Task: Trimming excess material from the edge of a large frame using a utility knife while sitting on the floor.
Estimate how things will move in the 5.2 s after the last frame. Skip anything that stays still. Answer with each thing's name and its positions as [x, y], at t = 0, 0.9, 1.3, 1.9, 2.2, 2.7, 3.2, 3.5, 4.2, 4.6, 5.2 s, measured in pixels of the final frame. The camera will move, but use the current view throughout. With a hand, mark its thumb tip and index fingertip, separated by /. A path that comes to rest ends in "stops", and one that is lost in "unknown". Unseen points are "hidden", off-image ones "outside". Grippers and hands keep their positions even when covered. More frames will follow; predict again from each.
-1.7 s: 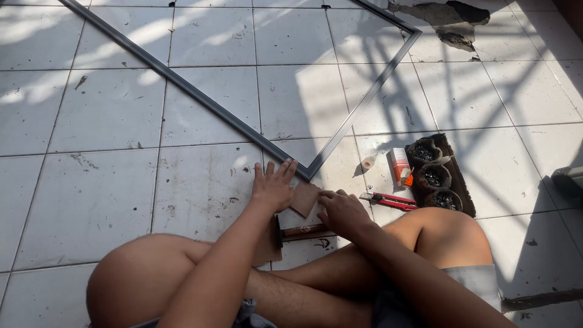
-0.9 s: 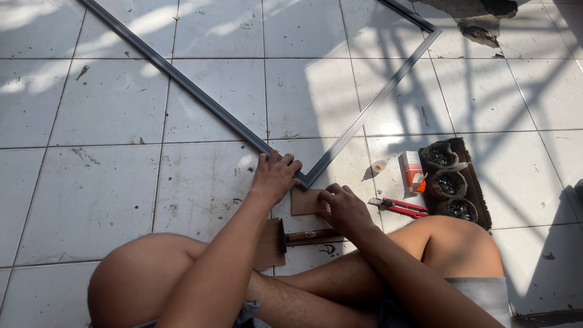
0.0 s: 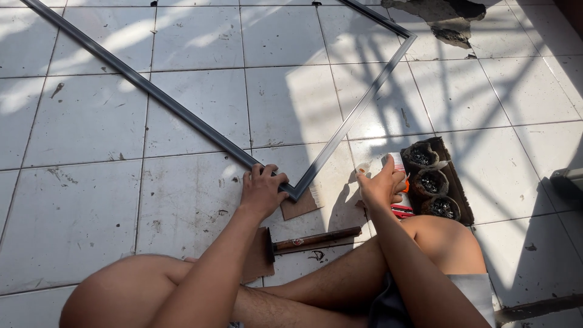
small white glue bottle: [363, 169] [308, 200] [308, 199] [308, 199] [309, 202] [309, 204] [350, 168] stops
left hand: [285, 195]/[285, 184] [286, 188]/[270, 166] [285, 188]/[269, 166] [286, 187]/[270, 165] [286, 187]/[269, 165] [286, 187]/[270, 165] [287, 188]/[270, 165] [286, 188]/[270, 166] [287, 188]/[270, 165] [290, 190]/[276, 167] [289, 191]/[276, 168]
right hand: [360, 175]/[388, 158] [302, 205]/[311, 206] [301, 204]/[309, 206] [300, 202]/[310, 209] [301, 206]/[313, 212] [302, 209]/[311, 212] [348, 172]/[349, 162] [346, 177]/[362, 168] [294, 199]/[315, 187] [378, 159]/[379, 178] [432, 185]/[432, 180]

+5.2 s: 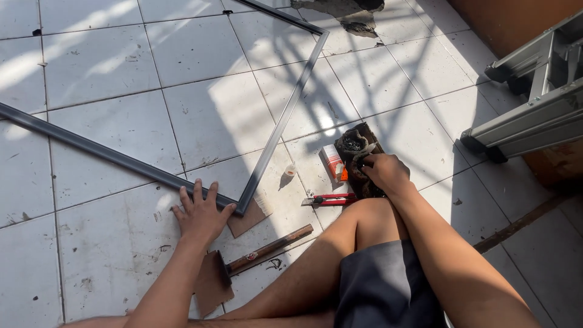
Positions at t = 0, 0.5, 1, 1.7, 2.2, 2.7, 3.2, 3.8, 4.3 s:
large dark gray frame: [290, 109] [290, 109] [287, 109] [286, 109] [282, 110] [279, 105] [278, 104] [279, 105] [280, 110]
bunch of small nails: hidden hidden [324, 170] [309, 188] stops
right hand: [366, 167]/[366, 162] [361, 164]/[366, 164] [323, 169]/[324, 166] [319, 188]/[319, 187] [304, 189]/[312, 188] [247, 198]/[245, 192] [242, 199]/[228, 190] [243, 200]/[236, 174] [247, 268]/[244, 253]

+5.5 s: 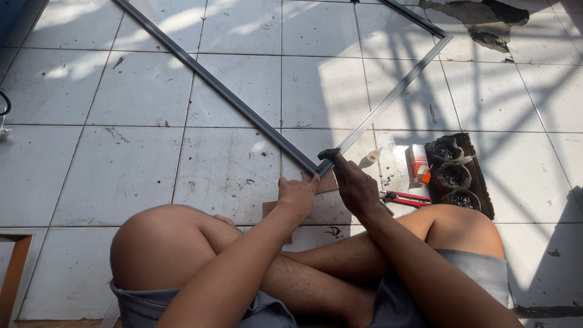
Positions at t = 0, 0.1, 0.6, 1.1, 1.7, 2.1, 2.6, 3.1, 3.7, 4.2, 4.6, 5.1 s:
wooden-handled hammer: [348, 175] [347, 183] [347, 185] [346, 178] [348, 183] [348, 174] [346, 183] [348, 184] [349, 198] [353, 203] stops
left hand: [304, 197]/[313, 184] [304, 198]/[316, 179] [310, 202]/[315, 181] [308, 202]/[317, 178] [311, 205]/[317, 180] [309, 206]/[316, 179] [311, 207]/[317, 180] [312, 208]/[315, 183] [307, 186]/[316, 167] [316, 186]/[316, 179] [293, 185]/[306, 163] [295, 185]/[308, 159]
right hand: [335, 169]/[333, 148] [334, 178]/[329, 165] [333, 179]/[326, 166] [333, 171]/[328, 156] [335, 176]/[329, 164] [333, 168]/[332, 155] [332, 177]/[329, 168] [334, 177]/[330, 169] [347, 202]/[343, 191] [397, 171]/[393, 166] [391, 172]/[389, 170] [329, 161]/[324, 157]

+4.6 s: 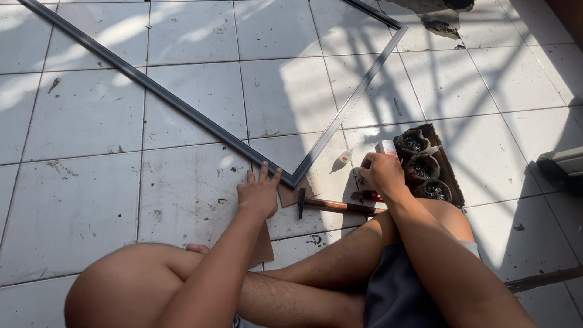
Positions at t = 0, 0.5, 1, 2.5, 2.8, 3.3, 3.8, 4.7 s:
wooden-handled hammer: [336, 206] [336, 206] [336, 206] [327, 183] [323, 187] [322, 177] [322, 186] [322, 187]
left hand: [267, 197]/[278, 172] [270, 197]/[280, 167] [282, 199]/[279, 166] [282, 196]/[283, 173] [281, 197]/[281, 174] [279, 198]/[282, 174] [282, 198]/[282, 174] [284, 199]/[283, 175]
right hand: [365, 170]/[363, 168] [301, 168]/[296, 165] [300, 178]/[294, 156] [304, 175]/[305, 172] [304, 179]/[302, 173] [303, 167]/[303, 164] [305, 180]/[306, 178] [303, 181]/[306, 180]

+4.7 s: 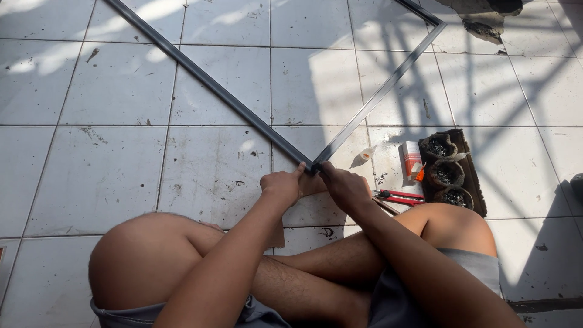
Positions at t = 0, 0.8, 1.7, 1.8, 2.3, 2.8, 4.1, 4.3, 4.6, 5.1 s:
large dark gray frame: [384, 89] [385, 88] [390, 76] [391, 75] [402, 83] [393, 89] [308, 124] [277, 100] [244, 93] [187, 105]
wooden-handled hammer: [342, 182] [342, 182] [342, 205] stops
left hand: [301, 190]/[303, 166] [302, 190]/[303, 167] [321, 173]/[319, 157] [316, 174]/[318, 156] [330, 190]/[315, 168] [307, 179]/[311, 151] [280, 131]/[291, 117] [267, 111]/[250, 87] [310, 110]/[309, 113] [257, 134]/[245, 136]
right hand: [324, 174]/[326, 173] [324, 176]/[326, 174] [328, 162]/[327, 166] [326, 158]/[327, 168] [352, 128]/[349, 127] [353, 118]/[354, 112] [413, 121]/[396, 122] [383, 115]/[363, 112] [343, 121]/[323, 116] [318, 152]/[316, 145]

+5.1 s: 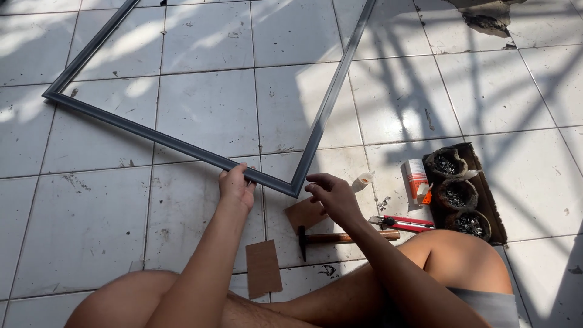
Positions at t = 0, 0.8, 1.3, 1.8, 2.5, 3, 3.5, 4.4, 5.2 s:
large dark gray frame: [169, 141] [173, 156] [166, 174] [163, 164] [168, 158] stops
wooden-handled hammer: [341, 238] [341, 238] [341, 238] [341, 238] [341, 238] [341, 238] [341, 238] [345, 213] [333, 204]
left hand: [245, 165]/[234, 166] [288, 202]/[293, 198] [278, 220]/[276, 219] [287, 225]/[284, 207] [291, 235]/[293, 204] [296, 239]/[293, 204] [297, 238]/[293, 203] [282, 221]/[284, 202] [295, 230]/[299, 212]
right hand: [308, 187]/[307, 177] [319, 218]/[315, 193] [369, 208]/[365, 203] [380, 203]/[381, 204] [312, 204]/[316, 193] [308, 198]/[298, 193] [307, 201]/[297, 178] [318, 215]/[320, 208] [311, 200]/[310, 191]

